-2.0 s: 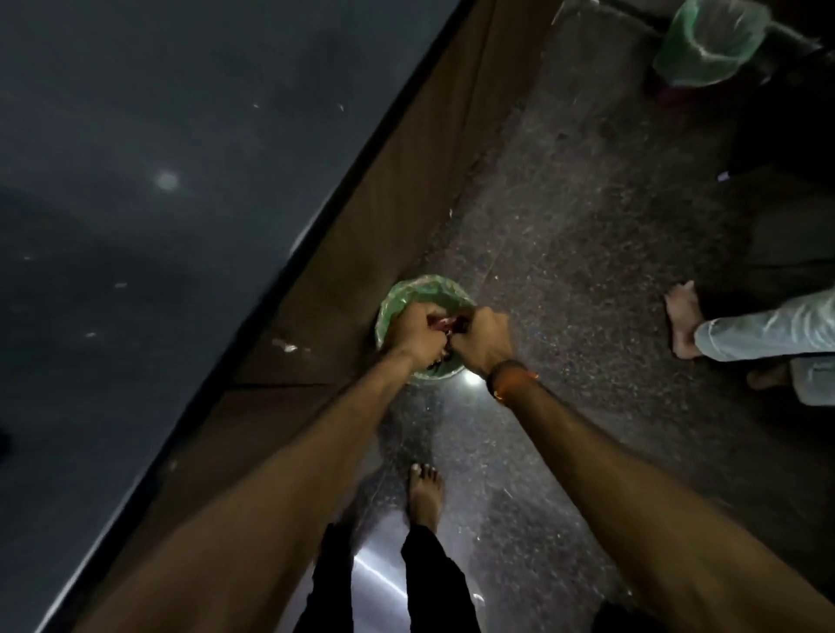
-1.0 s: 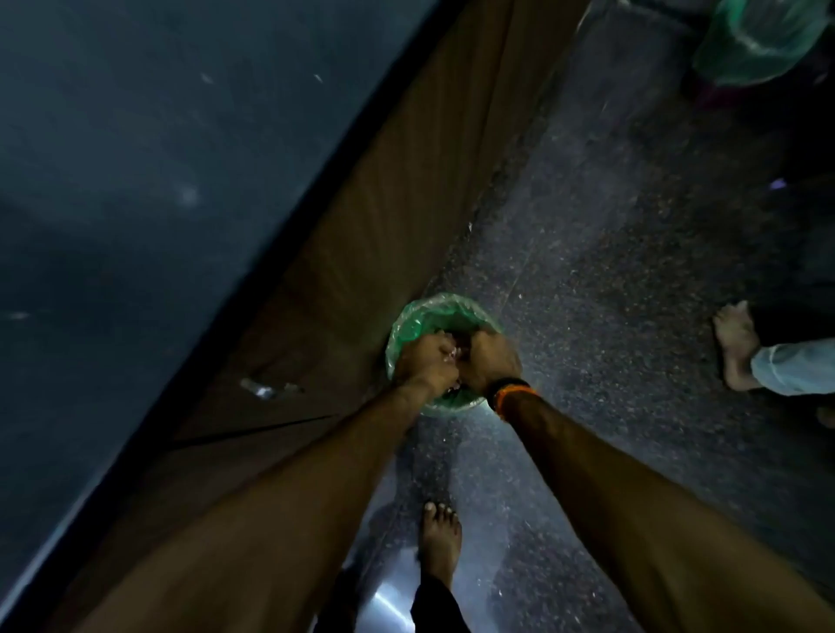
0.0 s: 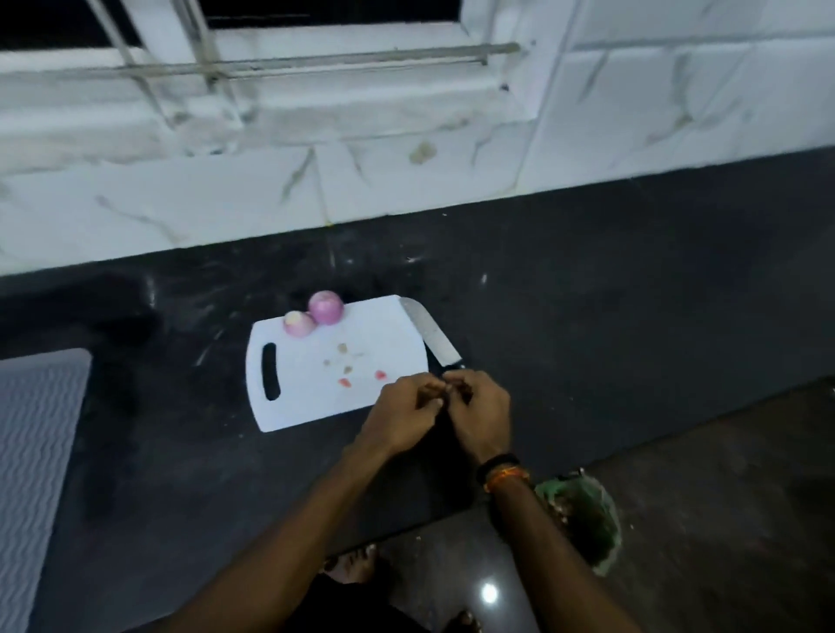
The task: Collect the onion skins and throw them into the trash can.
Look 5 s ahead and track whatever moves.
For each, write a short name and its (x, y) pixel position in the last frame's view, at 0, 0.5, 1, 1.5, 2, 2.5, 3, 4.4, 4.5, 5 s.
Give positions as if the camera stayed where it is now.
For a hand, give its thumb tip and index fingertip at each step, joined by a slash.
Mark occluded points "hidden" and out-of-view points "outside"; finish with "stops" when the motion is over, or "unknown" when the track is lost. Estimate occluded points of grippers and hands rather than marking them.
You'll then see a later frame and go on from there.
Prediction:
small onion skin scraps: (351, 369) (351, 369) (351, 369) (340, 362) (352, 365) (341, 368) (343, 374) hidden hidden (337, 338)
left hand: (438, 402)/(451, 392) (347, 388)/(340, 364) (310, 373)/(301, 344) (334, 374)/(321, 343) (342, 379)/(328, 342) (312, 362)/(304, 340) (312, 371)/(314, 350) (308, 362)/(306, 345) (303, 356)/(304, 343) (274, 331)/(317, 331)
right hand: (455, 394)/(446, 380) (367, 378)/(368, 357) (367, 345)/(347, 330) (355, 376)/(338, 358) (359, 362)/(353, 352) (342, 355)/(331, 331) (367, 376)/(347, 369) (350, 346)/(348, 342) (359, 345)/(355, 340) (338, 335)/(334, 326)

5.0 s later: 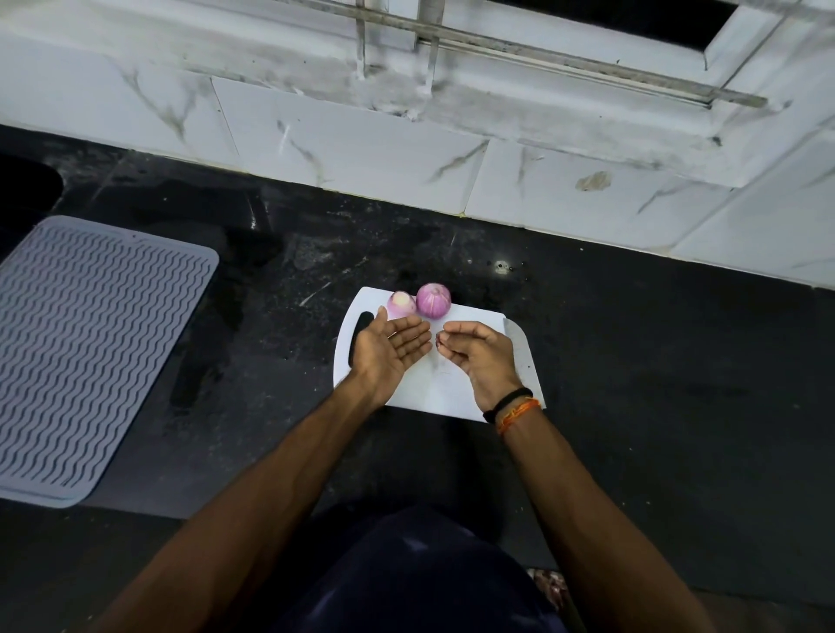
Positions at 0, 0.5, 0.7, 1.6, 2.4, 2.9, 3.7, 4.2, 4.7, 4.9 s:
small onion skin scraps: (441, 342) (480, 364) (517, 401) outside outside (613, 628) hidden hidden hidden hidden
left hand: (386, 309)/(422, 324) (444, 354)/(471, 346) (490, 400)/(518, 388) (659, 618)/outside (602, 598)/(592, 617) (606, 591)/(599, 612) (593, 626)/(624, 622) (659, 598)/(651, 625) (652, 602)/(633, 623) (700, 599)/outside
right hand: (444, 341)/(444, 329) (481, 364)/(484, 351) (524, 406)/(527, 393) outside outside/(619, 632) outside/(629, 627) outside/(631, 622) (619, 630)/(625, 619) outside outside

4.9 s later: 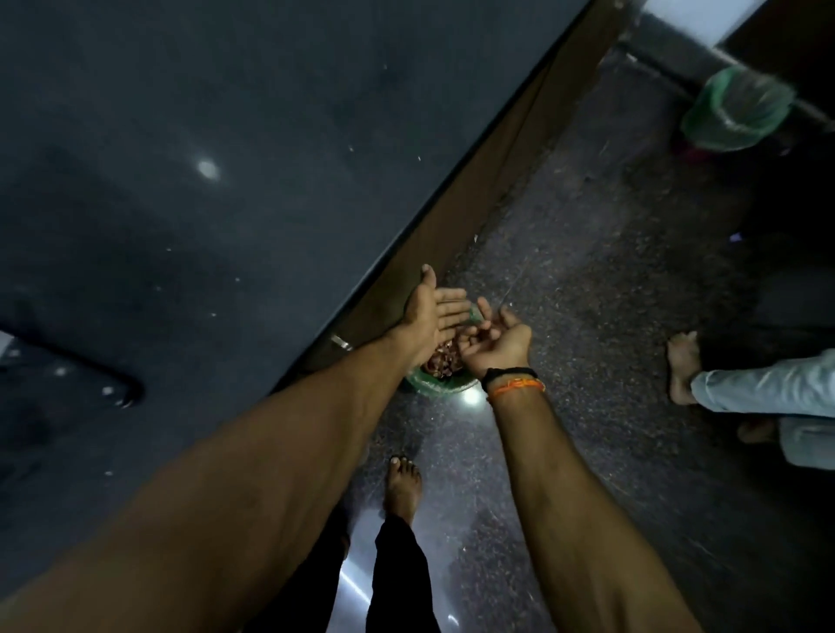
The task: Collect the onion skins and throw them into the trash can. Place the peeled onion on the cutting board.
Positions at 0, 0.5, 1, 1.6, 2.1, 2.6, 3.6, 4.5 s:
black-handled kitchen knife: (26, 350) (26, 350) (26, 350) (26, 350) (26, 350) (26, 350) (26, 350) (38, 275)
left hand: (426, 267)/(466, 298) (350, 212)/(426, 237) outside outside outside outside outside outside
right hand: (500, 312)/(479, 304) (444, 229)/(434, 257) outside outside outside outside outside outside/(12, 287)

